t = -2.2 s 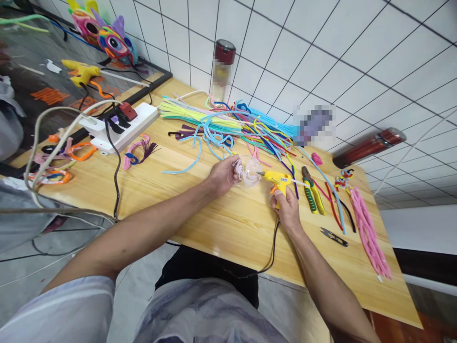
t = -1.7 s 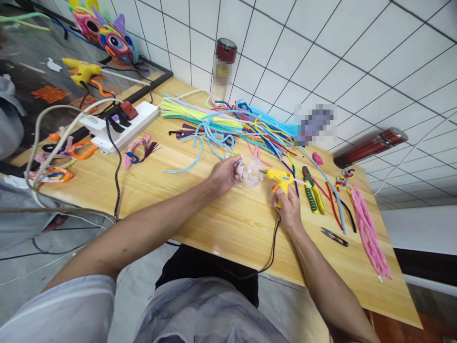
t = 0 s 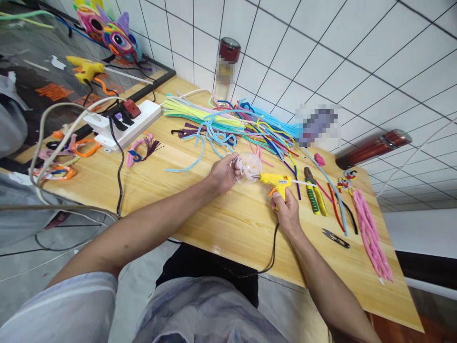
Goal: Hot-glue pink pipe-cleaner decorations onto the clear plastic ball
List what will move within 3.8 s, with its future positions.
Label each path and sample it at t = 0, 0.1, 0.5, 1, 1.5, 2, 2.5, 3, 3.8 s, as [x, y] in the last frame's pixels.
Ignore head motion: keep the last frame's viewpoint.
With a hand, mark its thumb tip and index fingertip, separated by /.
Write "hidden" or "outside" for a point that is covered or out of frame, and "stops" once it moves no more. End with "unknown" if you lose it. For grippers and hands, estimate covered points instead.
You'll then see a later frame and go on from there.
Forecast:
yellow hot glue gun: [277, 182] [276, 182] [276, 183] [284, 180] [294, 177] [293, 175] [295, 177] stops
left hand: [237, 154]/[239, 159] [237, 154]/[238, 160] [239, 148]/[238, 158] [238, 146]/[239, 154] [239, 149]/[245, 151] [241, 153]/[246, 153] [247, 154]/[247, 157] [247, 158]/[247, 158] [248, 160]/[247, 164]

